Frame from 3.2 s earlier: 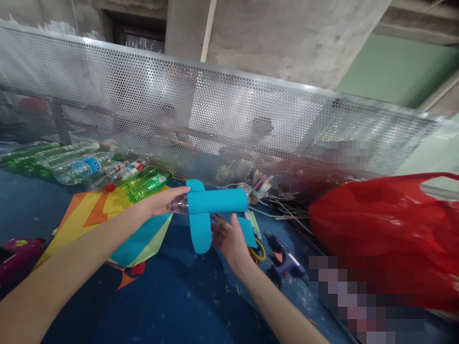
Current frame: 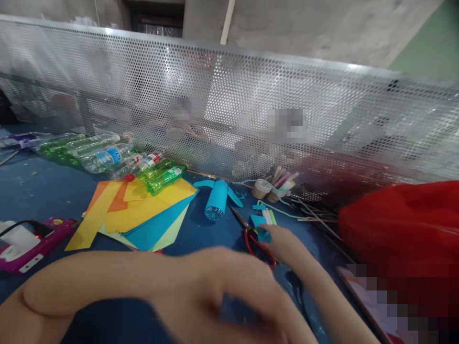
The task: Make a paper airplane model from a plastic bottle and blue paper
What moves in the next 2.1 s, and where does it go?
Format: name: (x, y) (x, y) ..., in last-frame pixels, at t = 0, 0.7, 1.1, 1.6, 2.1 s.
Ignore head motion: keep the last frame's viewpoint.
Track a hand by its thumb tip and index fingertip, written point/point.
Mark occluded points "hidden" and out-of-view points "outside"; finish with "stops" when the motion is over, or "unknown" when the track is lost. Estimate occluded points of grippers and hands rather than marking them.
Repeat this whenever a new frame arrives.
small blue paper strip: (261, 227) (209, 216) (214, 222) (220, 223) (215, 234)
left hand: (266, 307)/(278, 310) (212, 211)/(207, 216) (217, 217)/(213, 223) (220, 223)/(222, 230) (220, 226)/(217, 235)
right hand: (264, 240)/(258, 228) (212, 248)/(206, 227) (217, 242)/(212, 240) (226, 229)/(227, 228) (220, 233)/(217, 228)

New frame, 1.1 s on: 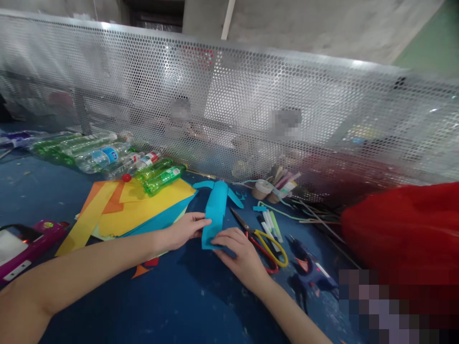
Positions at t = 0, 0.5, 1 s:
small blue paper strip: (212, 229) (219, 230) (214, 242)
left hand: (216, 221)/(212, 226) (219, 227)/(221, 234) (219, 231)/(216, 239)
right hand: (216, 247)/(210, 245) (226, 233)/(226, 232) (220, 237)/(216, 232)

